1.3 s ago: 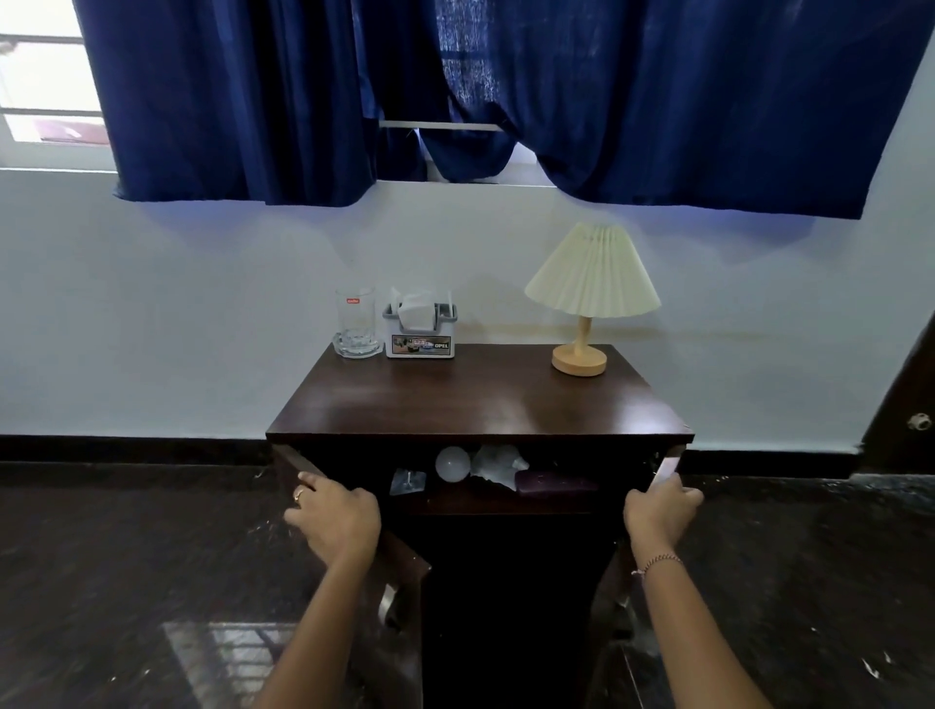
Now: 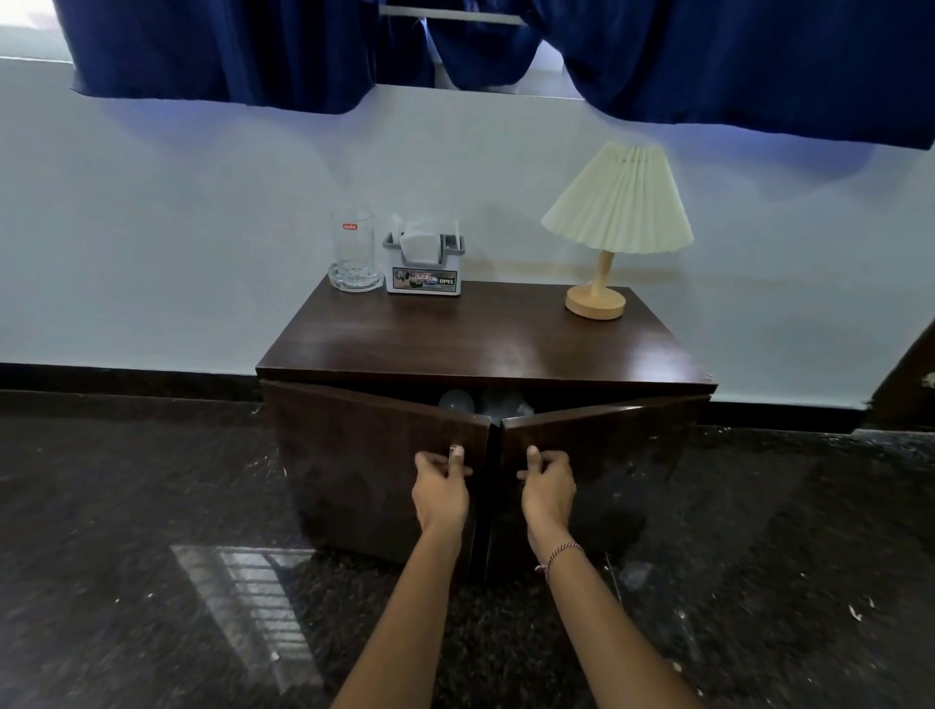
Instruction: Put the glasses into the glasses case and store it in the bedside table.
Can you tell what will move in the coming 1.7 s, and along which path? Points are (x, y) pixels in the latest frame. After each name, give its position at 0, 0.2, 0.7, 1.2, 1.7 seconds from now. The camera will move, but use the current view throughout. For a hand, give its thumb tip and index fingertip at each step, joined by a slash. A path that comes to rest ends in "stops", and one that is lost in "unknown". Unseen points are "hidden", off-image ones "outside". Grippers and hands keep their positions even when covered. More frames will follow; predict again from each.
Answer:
dark wooden cabinet door: (380, 475) (380, 472) (383, 462) (381, 457) (381, 438)
dark wooden cabinet door: (596, 485) (597, 482) (590, 468) (588, 465) (594, 441)
left hand: (455, 447)/(449, 463) (457, 441)/(469, 457) (466, 430)/(474, 433) (467, 427)/(466, 430) (462, 429)/(453, 441)
right hand: (534, 447)/(532, 457) (528, 448)/(524, 457) (510, 437)/(513, 438) (506, 428)/(511, 432) (509, 433)/(521, 431)

